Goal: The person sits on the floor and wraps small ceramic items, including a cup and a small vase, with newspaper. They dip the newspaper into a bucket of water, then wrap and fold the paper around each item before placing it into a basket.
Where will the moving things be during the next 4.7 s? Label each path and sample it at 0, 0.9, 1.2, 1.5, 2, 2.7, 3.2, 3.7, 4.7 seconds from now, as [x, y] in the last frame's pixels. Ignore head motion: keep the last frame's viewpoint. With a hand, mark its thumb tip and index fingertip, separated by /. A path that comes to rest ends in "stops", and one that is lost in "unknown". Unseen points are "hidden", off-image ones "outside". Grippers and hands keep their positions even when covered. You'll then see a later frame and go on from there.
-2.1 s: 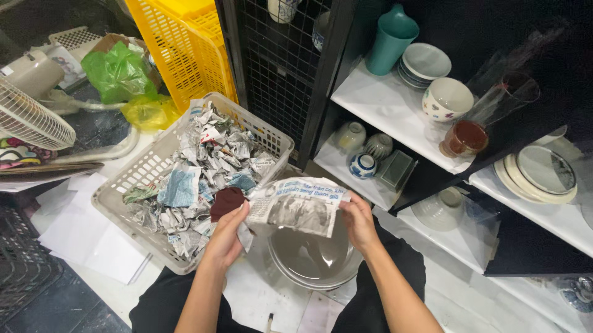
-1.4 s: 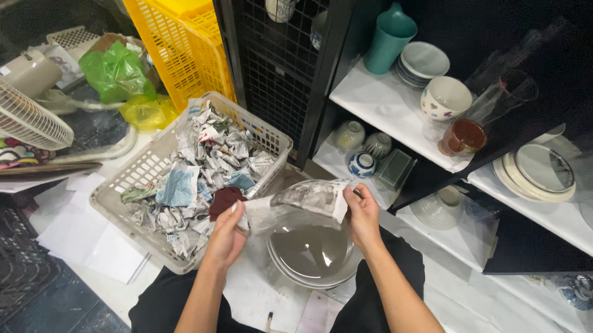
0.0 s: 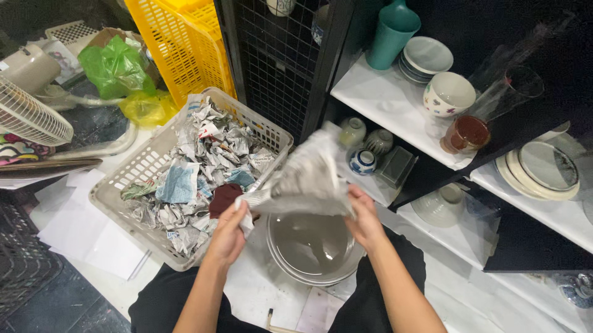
large newspaper sheet with blue headline: [304, 180] [296, 186] [300, 206] [297, 198] [290, 201] [296, 220] [367, 229] [402, 246] [339, 217]
white bowl with dark rim: [439, 203] [439, 203] [439, 203] [439, 203] [439, 203] [439, 203] [439, 203] [450, 214] [439, 234]
left hand: [243, 204]/[255, 199] [275, 246]/[282, 229] [297, 255]/[297, 234] [302, 281]/[294, 231] [228, 236]/[252, 212] [285, 247]/[292, 234] [360, 222]/[373, 222] [398, 237]/[409, 237] [316, 228]/[322, 220]
right hand: [346, 195]/[343, 190] [369, 183]/[349, 180] [352, 191]/[345, 180] [355, 194]/[360, 174] [342, 207]/[355, 176] [351, 224]/[361, 200] [398, 259]/[406, 236] [413, 227]/[442, 203] [419, 270]/[450, 236]

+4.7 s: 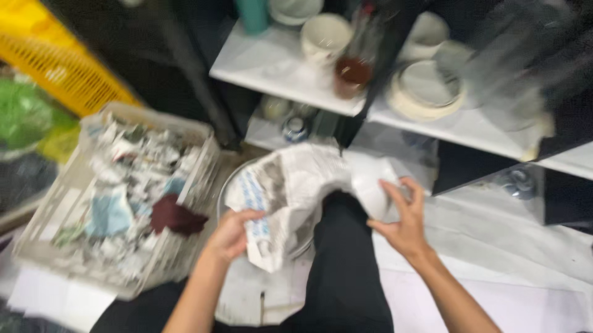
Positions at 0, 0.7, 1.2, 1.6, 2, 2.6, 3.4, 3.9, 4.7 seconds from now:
large newspaper sheet with blue headline: [283, 196] [188, 229] [187, 228] [187, 224] [186, 217] [179, 218] [261, 169] [239, 224] [237, 216]
white bowl with dark rim: [372, 185] [248, 205] [242, 204] [233, 209] [224, 217] [221, 217] [263, 247] hidden hidden
left hand: [260, 214]/[268, 205] [165, 221]/[192, 208] [173, 223]/[198, 211] [191, 223]/[214, 213] [210, 225]/[222, 217] [205, 226]/[219, 219] [234, 244]/[242, 231] [205, 227]/[221, 215] [203, 230]/[200, 206]
right hand: [368, 224]/[383, 183] [278, 190]/[267, 185] [271, 190]/[260, 189] [256, 200]/[256, 178] [258, 187]/[243, 186] [256, 194]/[249, 192] [299, 198]/[282, 174] [280, 249]/[262, 232] [273, 206]/[287, 205]

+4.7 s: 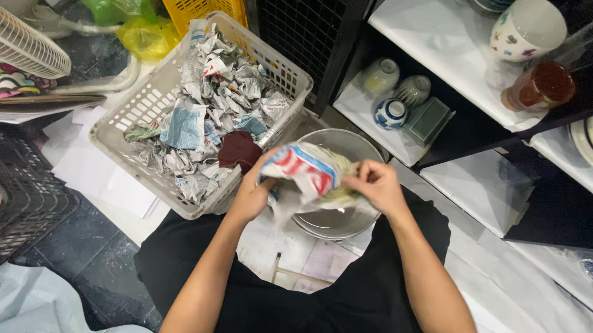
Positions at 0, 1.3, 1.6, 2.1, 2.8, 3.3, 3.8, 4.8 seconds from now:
large newspaper sheet with blue headline: [310, 178] [313, 183] [308, 177] [305, 189] [299, 208] [289, 205] [277, 186] [264, 95]
left hand: [275, 180]/[280, 154] [283, 188]/[291, 157] [281, 182]/[288, 158] [281, 190]/[289, 179] [274, 186]/[300, 170] [258, 178]/[289, 157] [251, 179]/[270, 140] [239, 125]/[237, 122]
right hand: [347, 180]/[360, 184] [325, 174]/[331, 151] [324, 171]/[326, 161] [326, 187]/[331, 169] [319, 211]/[315, 207] [308, 232]/[313, 176] [299, 175]/[310, 148] [250, 82]/[286, 65]

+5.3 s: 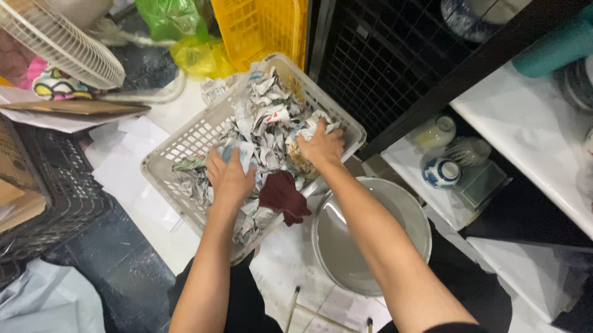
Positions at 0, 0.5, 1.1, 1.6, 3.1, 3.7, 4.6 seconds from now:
large newspaper sheet with blue headline: [310, 143] [307, 149] [325, 159] stops
small newspaper piece with light blue patch: [237, 155] [239, 154] [303, 189] [363, 255] [355, 237] [371, 214] [362, 212]
left hand: [253, 168]/[235, 148] [236, 160]/[226, 153] [297, 192]/[285, 161] [338, 266]/[331, 217] [330, 250]/[321, 195] [324, 238]/[327, 206] [337, 233]/[336, 218]
right hand: [296, 138]/[326, 116] [292, 146]/[320, 121] [310, 208]/[309, 190] [385, 243]/[383, 238] [368, 253]/[365, 237] [393, 228]/[391, 216] [384, 234]/[388, 221]

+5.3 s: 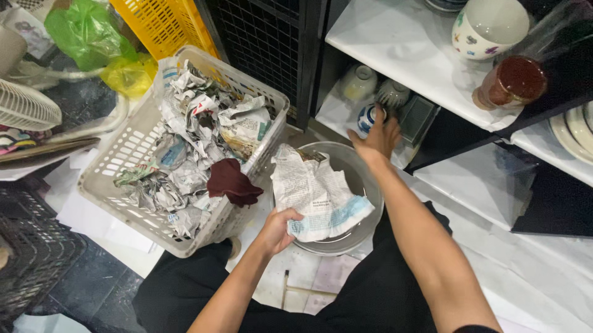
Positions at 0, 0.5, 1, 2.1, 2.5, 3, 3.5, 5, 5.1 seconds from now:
small newspaper piece with light blue patch: [313, 196] [312, 201] [285, 193] [287, 194] [282, 196] [289, 183] [284, 176] [301, 200] [300, 200]
blue and white patterned cup: [371, 117] [368, 121] [317, 192] [313, 225] [308, 224] [288, 208] [286, 212] [302, 231] [301, 230]
left hand: [300, 218]/[307, 201] [300, 222]/[309, 206] [282, 212]/[297, 210] [302, 221]/[306, 203] [303, 222]/[303, 197] [287, 208]/[289, 188] [287, 212]/[291, 195] [293, 220]/[303, 208] [290, 218]/[300, 203]
right hand: [349, 133]/[377, 105] [354, 132]/[375, 105] [311, 215]/[316, 166] [304, 253]/[308, 201] [297, 251]/[305, 195] [312, 203]/[306, 193] [325, 218]/[305, 196] [297, 253]/[317, 181] [296, 253]/[310, 185]

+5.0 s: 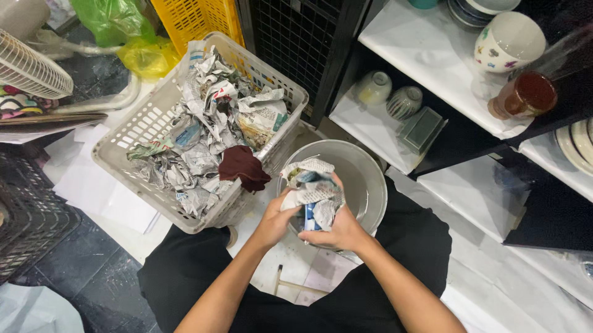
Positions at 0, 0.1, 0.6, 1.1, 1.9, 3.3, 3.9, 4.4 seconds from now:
small newspaper piece with light blue patch: [311, 188] [310, 187] [316, 200] [308, 218] [300, 216] [313, 197] [312, 200] [317, 196]
left hand: [300, 207]/[311, 196] [298, 204]/[309, 191] [283, 220]/[292, 223] [305, 214]/[295, 197] [276, 191]/[296, 197] [297, 197]/[302, 184] [291, 195]/[300, 190] [290, 194]/[297, 186]
right hand: [304, 237]/[328, 170] [303, 237]/[321, 174] [310, 228]/[323, 181] [303, 229]/[317, 185] [305, 236]/[291, 198] [306, 205]/[318, 180] [302, 215]/[312, 190] [302, 212]/[313, 186]

